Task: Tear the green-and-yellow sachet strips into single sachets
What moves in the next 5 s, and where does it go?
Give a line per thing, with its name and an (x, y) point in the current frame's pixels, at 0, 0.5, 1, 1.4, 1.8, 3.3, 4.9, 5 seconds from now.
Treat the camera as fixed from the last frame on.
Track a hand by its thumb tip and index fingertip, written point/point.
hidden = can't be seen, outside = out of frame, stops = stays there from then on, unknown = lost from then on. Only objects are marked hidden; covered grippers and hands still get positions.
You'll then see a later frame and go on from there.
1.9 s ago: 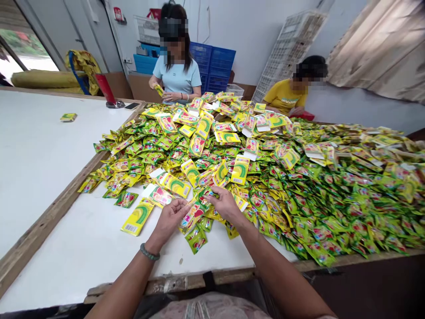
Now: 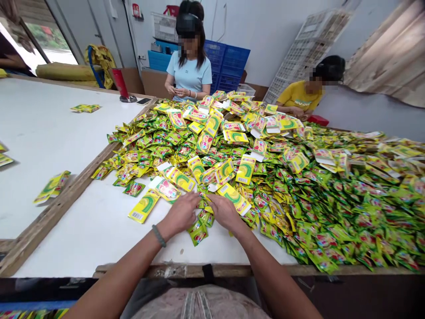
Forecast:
yellow carton: (167, 191) (167, 191) (167, 191) (167, 191) (167, 191) (181, 216) hidden (17, 189)
small stack of green and yellow sachets: (205, 209) (202, 206) (197, 212) (195, 213) (198, 210) (196, 198) hidden hidden
left hand: (194, 210)/(203, 201) (198, 205)/(195, 206) (195, 203)/(190, 211) (198, 215)/(193, 212) (184, 205)/(178, 198) (193, 205)/(191, 197) unknown
right hand: (210, 202)/(203, 198) (211, 198)/(207, 195) (200, 207)/(200, 207) (198, 205)/(198, 205) (199, 208)/(195, 207) (195, 197)/(197, 199) (223, 206)/(218, 200) (216, 217)/(207, 204)

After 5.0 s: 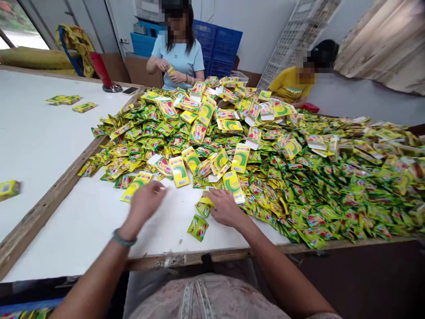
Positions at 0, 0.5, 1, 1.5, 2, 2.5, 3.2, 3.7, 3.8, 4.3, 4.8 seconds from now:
yellow carton: (136, 186) (136, 186) (136, 186) (135, 181) (177, 202) (180, 206) (174, 208) (170, 211) (168, 208) outside outside
small stack of green and yellow sachets: (206, 203) (204, 195) (193, 199) (193, 196) (197, 181) (194, 183) (188, 191) hidden hidden hidden hidden
green sachet: (124, 181) (124, 181) (124, 181) (124, 181) (124, 181) (124, 181) (124, 181) (124, 181) (124, 181) (124, 181) (141, 188)
left hand: (166, 189)/(161, 189) (199, 199)/(194, 194) (192, 194)/(185, 194) (150, 189)/(136, 180) (176, 195)/(177, 188) (180, 198)/(182, 191) (179, 200)/(180, 193) (178, 204)/(180, 198) (177, 203)/(177, 197) (85, 169)/(71, 157) (143, 188)/(147, 186)
right hand: (213, 207)/(205, 194) (213, 191)/(210, 187) (196, 196)/(198, 190) (190, 197)/(191, 194) (195, 181)/(196, 177) (190, 182)/(195, 181) (184, 191)/(186, 194) (179, 196)/(177, 197) (174, 198)/(172, 200) (194, 195)/(192, 195) (194, 201)/(191, 200)

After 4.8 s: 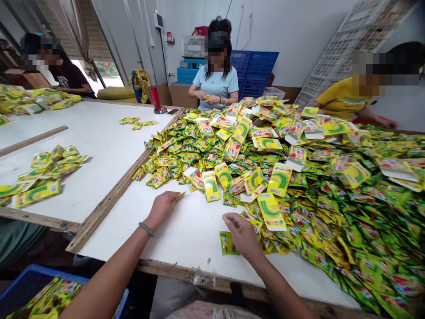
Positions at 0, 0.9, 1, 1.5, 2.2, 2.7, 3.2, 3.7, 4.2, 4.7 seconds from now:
yellow carton: (211, 186) (211, 186) (211, 186) (211, 180) (221, 208) (219, 210) (220, 213) (218, 212) (207, 218) (82, 183)
green sachet: (229, 243) (235, 230) (235, 229) (234, 222) (237, 191) (235, 197) hidden hidden hidden hidden
green sachet: (178, 196) (200, 251) stops
left hand: (179, 196)/(181, 194) (232, 235)/(225, 229) (233, 235)/(224, 229) (223, 187)/(208, 171) (220, 207)/(221, 202) (218, 207)/(220, 204) (223, 212)/(226, 203) (222, 211)/(223, 201) (216, 217)/(216, 209) (173, 183)/(171, 183)
right hand: (225, 217)/(222, 216) (238, 226)/(243, 230) (238, 226)/(243, 230) (238, 222)/(240, 226) (238, 190)/(239, 189) (235, 196)/(235, 193) (226, 199)/(228, 198) (233, 198)/(231, 195) (219, 209)/(217, 203) (227, 208)/(221, 206)

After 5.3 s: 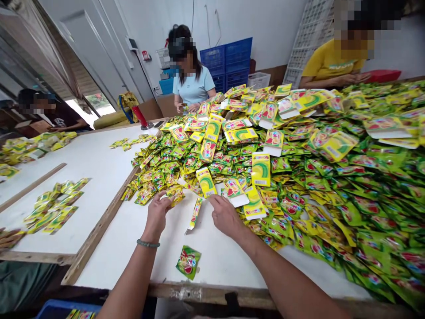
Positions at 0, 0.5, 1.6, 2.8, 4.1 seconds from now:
yellow carton: (196, 213) (196, 213) (196, 213) (193, 198) (199, 219)
yellow sachet: (175, 195) (194, 200) (198, 205) (204, 207) (211, 200)
left hand: (175, 197)/(168, 193) (196, 201)/(192, 196) (203, 205)/(200, 204) (199, 203)/(198, 197) (203, 212)/(203, 206)
right hand: (217, 211)/(206, 200) (216, 195)/(221, 190) (208, 203)/(213, 204) (210, 203)/(210, 202) (210, 200)/(219, 208)

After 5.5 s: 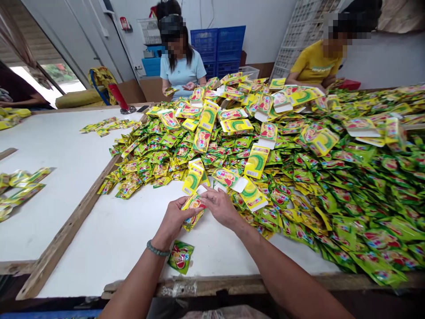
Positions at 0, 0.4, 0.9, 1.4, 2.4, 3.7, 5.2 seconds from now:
yellow carton: (193, 211) (193, 212) (192, 213) (24, 217) (3, 220) hidden hidden
yellow carton: hidden hidden hidden (205, 178) (205, 178) (205, 178) (207, 200)
green sachet: (181, 256) (181, 256) (181, 256) (180, 256) (199, 207) (211, 193) (218, 187)
yellow sachet: hidden hidden hidden hidden (159, 171) (189, 195) (215, 184)
left hand: (202, 210)/(200, 203) (201, 212)/(200, 204) (201, 210)/(199, 203) (90, 184)/(79, 179) (160, 168)/(161, 169) (188, 190)/(185, 194) (207, 204)/(208, 197)
right hand: (201, 199)/(197, 204) (198, 202)/(195, 200) (201, 199)/(198, 188) (189, 262)/(174, 258) (200, 203)/(200, 203) (207, 196)/(210, 187) (218, 185)/(218, 181)

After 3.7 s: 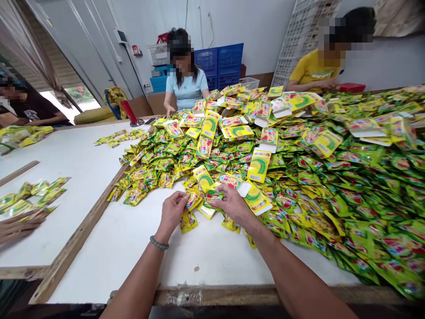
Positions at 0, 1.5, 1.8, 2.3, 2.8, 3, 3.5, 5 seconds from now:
yellow carton: (203, 204) (209, 203) (213, 208) (208, 206) (206, 208) (199, 214) hidden (11, 232)
green sachet: (214, 197) (221, 190) (222, 194) hidden hidden hidden hidden hidden
yellow sachet: (193, 199) (218, 188) (219, 192) hidden hidden hidden hidden hidden
small stack of yellow sachets: hidden hidden hidden hidden hidden hidden (187, 209) (207, 202)
left hand: (192, 194)/(189, 199) (211, 207)/(212, 201) (214, 213)/(215, 200) (212, 207)/(210, 198) (210, 206)/(210, 198) (205, 205)/(205, 201) unknown
right hand: (210, 200)/(213, 191) (221, 188)/(221, 185) (220, 187)/(222, 188) (216, 192)/(215, 192) (207, 198)/(205, 201) (202, 202)/(200, 200) (191, 227)/(184, 218) (209, 198)/(209, 192)

